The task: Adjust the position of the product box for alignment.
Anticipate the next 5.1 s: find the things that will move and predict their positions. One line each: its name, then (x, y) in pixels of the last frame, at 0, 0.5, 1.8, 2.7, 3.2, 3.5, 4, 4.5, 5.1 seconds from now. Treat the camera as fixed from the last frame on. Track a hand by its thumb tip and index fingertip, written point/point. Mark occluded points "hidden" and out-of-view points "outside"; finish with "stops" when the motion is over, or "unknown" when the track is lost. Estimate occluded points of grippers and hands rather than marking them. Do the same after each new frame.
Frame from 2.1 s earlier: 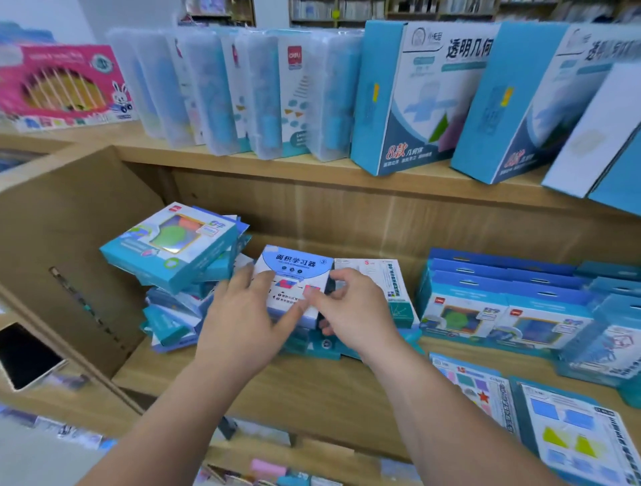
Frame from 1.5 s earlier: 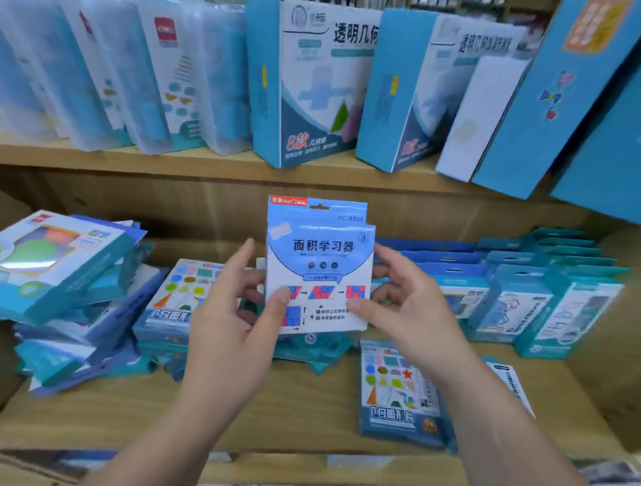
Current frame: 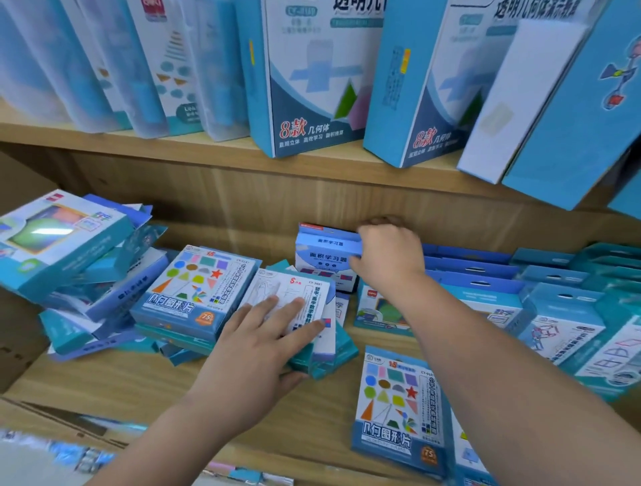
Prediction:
blue and white area-learning box: (329, 256) (330, 256) (317, 282) stops
white and teal drawing-ruler box: (290, 306) (289, 304) (295, 373) (253, 448) (266, 414) (268, 413) (274, 416) stops
blue area-learning box with white sticker: hidden hidden (298, 307) (313, 322) (335, 296) (370, 279) (400, 285) (379, 272) (311, 249)
tall teal geometry box: hidden hidden hidden (256, 377) (256, 377) (256, 377) (300, 339) (304, 362) (295, 341)
left hand: (298, 391)/(312, 328) (321, 371)/(312, 313) (323, 439)/(286, 336) outside/(260, 414) (231, 474)/(277, 395) (255, 474)/(279, 384) (330, 375)/(336, 303) (329, 409)/(333, 333) (326, 363)/(295, 307)
right hand: (355, 251)/(362, 245) (365, 244)/(358, 242) (298, 347)/(324, 332) (323, 372)/(321, 285) (336, 354)/(350, 269) (355, 333)/(380, 264) (379, 337)/(412, 269) (395, 283)/(409, 226) (326, 254)/(331, 224)

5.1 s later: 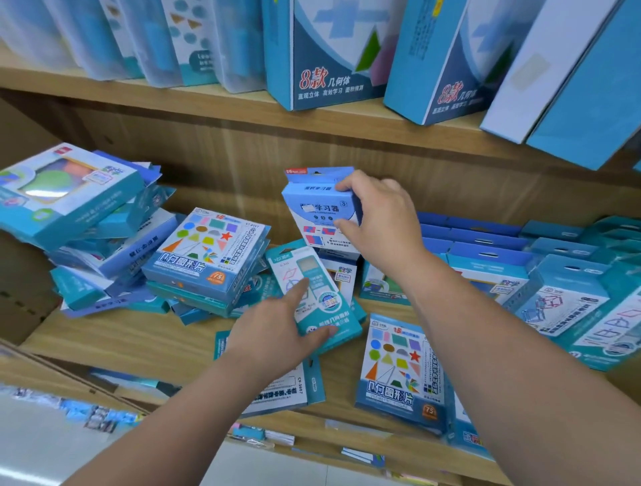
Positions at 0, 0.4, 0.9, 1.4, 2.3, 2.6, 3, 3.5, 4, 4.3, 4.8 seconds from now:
blue area-learning box with white sticker: (324, 213) (341, 219) (339, 221) (343, 234) stops
tall teal geometry box: (312, 293) (317, 291) (307, 284) (338, 261) (634, 327) outside (636, 337) (626, 336) stops
teal window box with green disc: (343, 279) (343, 279) (343, 279) (343, 279) (343, 279) (343, 279) (343, 279) (343, 279) (327, 286) (326, 288) (331, 296)
left hand: (334, 325)/(304, 272) (319, 303)/(301, 264) (295, 295)/(285, 260) (318, 290)/(317, 249) (588, 311)/(588, 300) (608, 323)/(604, 317) (611, 327)/(602, 316) (514, 307)/(519, 300) (336, 296)/(303, 270) (328, 292)/(305, 274) (317, 285)/(313, 263)
right hand: (338, 220)/(344, 189) (363, 221)/(368, 204) (362, 221)/(366, 206) (380, 200)/(378, 218) outside outside outside (583, 322)/(581, 296) (375, 290)/(373, 274) (341, 280)/(352, 267) (339, 285)/(357, 263)

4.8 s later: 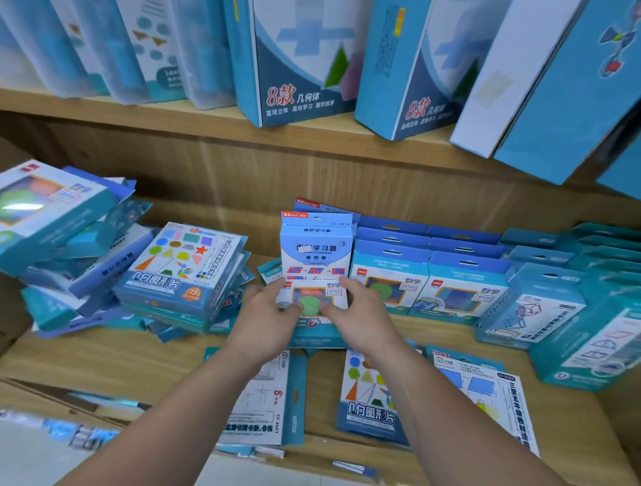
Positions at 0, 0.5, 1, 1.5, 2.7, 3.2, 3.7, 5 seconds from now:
teal window box with green disc: (314, 309) (332, 325) (391, 325) (402, 280) hidden (391, 300) stops
tall teal geometry box: (272, 273) (272, 273) (272, 273) (272, 273) (305, 303) (304, 294) (301, 297) (388, 255)
left hand: (298, 298)/(294, 275) (308, 293)/(303, 262) (315, 287)/(315, 264) (373, 268)/(375, 252) (330, 332)/(303, 296) (359, 321)/(297, 289) (338, 323)/(295, 297) (382, 318)/(348, 247)
right hand: (320, 298)/(339, 274) (346, 311)/(344, 286) (412, 335)/(395, 292) (419, 295)/(428, 270) (346, 286)/(330, 256) (352, 256)/(334, 245) (354, 253)/(336, 237) (421, 235)/(411, 242)

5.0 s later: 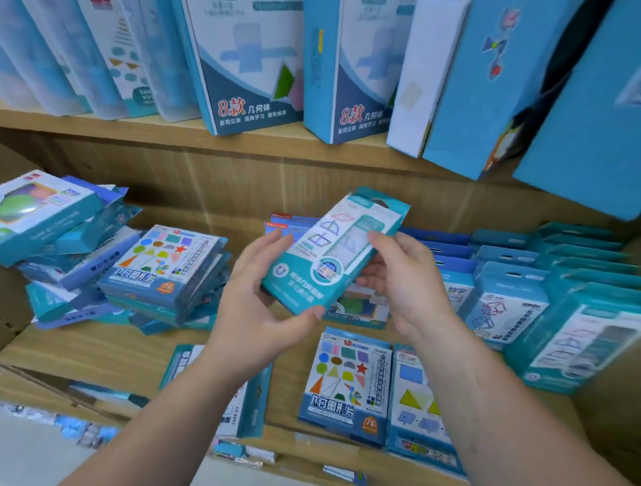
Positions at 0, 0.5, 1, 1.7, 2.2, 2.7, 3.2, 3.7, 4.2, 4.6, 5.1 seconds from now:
white and teal drawing-ruler box: (225, 396) (225, 396) (225, 396) (225, 396) (225, 396) (225, 396) (225, 396) (225, 396) (234, 373) (251, 359) (237, 370)
tall teal geometry box: (335, 251) (478, 319) (546, 350) (553, 347) (567, 356) stops
blue box of colourful geometric shapes: (348, 384) (348, 384) (348, 384) (348, 384) (349, 385) (344, 380) (346, 389) (323, 380) stops
teal box with yellow triangles and blue quadrilaterals: (423, 406) (423, 406) (423, 406) (423, 406) (418, 401) (437, 390) (443, 385) (424, 388) (417, 390) stops
left hand: (320, 307)/(296, 243) (478, 301)/(487, 281) (555, 345)/(552, 328) (570, 348)/(552, 325) (362, 360)/(342, 333) (353, 393)/(324, 325) (351, 441)/(337, 327) (307, 420)/(287, 323) (244, 425)/(230, 318) (270, 399)/(244, 315) (231, 350)/(224, 315)
right hand: (370, 232)/(361, 238) (539, 310)/(521, 290) (595, 388)/(625, 349) (574, 398)/(590, 357) (421, 413)/(445, 347) (426, 400)/(452, 346) (431, 398)/(463, 337) (411, 395)/(429, 335) (373, 370)/(389, 321) (337, 358)/(353, 318) (267, 315)/(279, 295)

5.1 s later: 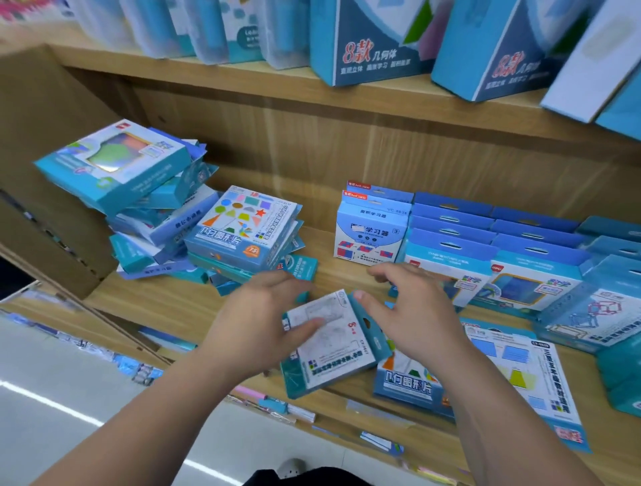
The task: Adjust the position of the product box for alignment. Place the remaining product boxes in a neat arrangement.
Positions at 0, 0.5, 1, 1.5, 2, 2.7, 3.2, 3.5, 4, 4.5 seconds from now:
blue box of colourful geometric shapes: (243, 225) (255, 223) (346, 275) (425, 344) (448, 361) (433, 356) (421, 349) (433, 344) stops
white and teal drawing-ruler box: hidden hidden (245, 240) (245, 240) (245, 240) (245, 240) (245, 240) (245, 240) (245, 241) (289, 192)
teal window box with green disc: (115, 162) (115, 162) (115, 162) (115, 162) (115, 162) (115, 162) (115, 162) (115, 162) (130, 165) (142, 169)
left hand: (323, 322)/(311, 286) (273, 262)/(245, 224) (346, 325)/(338, 265) (445, 406)/(413, 341) (488, 452)/(432, 349) (334, 375)/(331, 295) (338, 322)/(327, 280) (239, 264)/(232, 250) (130, 197)/(76, 145) (137, 200)/(102, 146)
right hand: (357, 291)/(365, 270) (312, 275)/(319, 266) (428, 307)/(439, 299) (486, 373)/(505, 329) (491, 365)/(512, 326) (405, 339)/(416, 307) (368, 310)/(385, 287) (283, 265)/(302, 242) (256, 232)/(280, 226) (297, 191)/(312, 169)

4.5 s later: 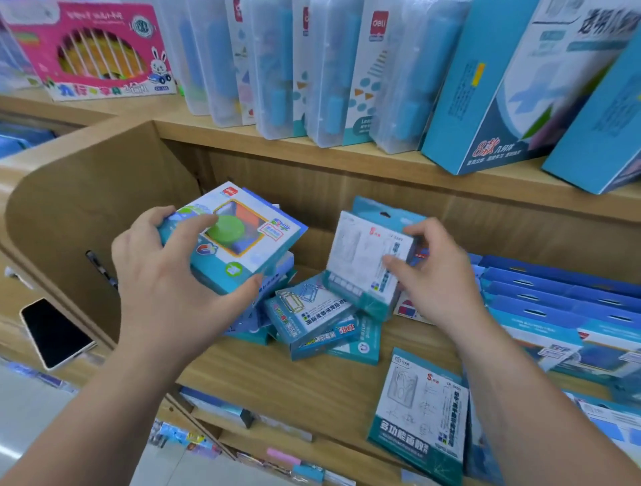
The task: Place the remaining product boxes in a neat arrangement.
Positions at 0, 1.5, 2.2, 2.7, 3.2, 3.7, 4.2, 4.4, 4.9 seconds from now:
teal box with yellow triangles and blue quadrilaterals: (611, 426) (611, 426) (611, 426) (611, 426) (611, 426) (620, 462) (615, 463) outside outside
blue box of colourful geometric shapes: (538, 422) (538, 422) (551, 449) (554, 460) (559, 467) (555, 465) (496, 436) (442, 432) (425, 433)
white and teal drawing-ruler box: (371, 257) (357, 259) stops
teal window box with green disc: (232, 235) (460, 292) (607, 343) (533, 356) (537, 360) stops
left hand: (253, 276)/(213, 220) (482, 397)/(442, 296) outside/(527, 384) outside/(528, 393) (554, 417)/(512, 359) outside/(535, 390) outside/(472, 373) outside/(424, 370) (359, 349)/(332, 299)
right hand: (385, 258)/(401, 238) (500, 300)/(504, 282) outside (556, 365)/(564, 327) (634, 395)/(640, 372) (628, 468)/(616, 399) (606, 444)/(598, 395) (555, 435)/(550, 394) (420, 380)/(424, 352)

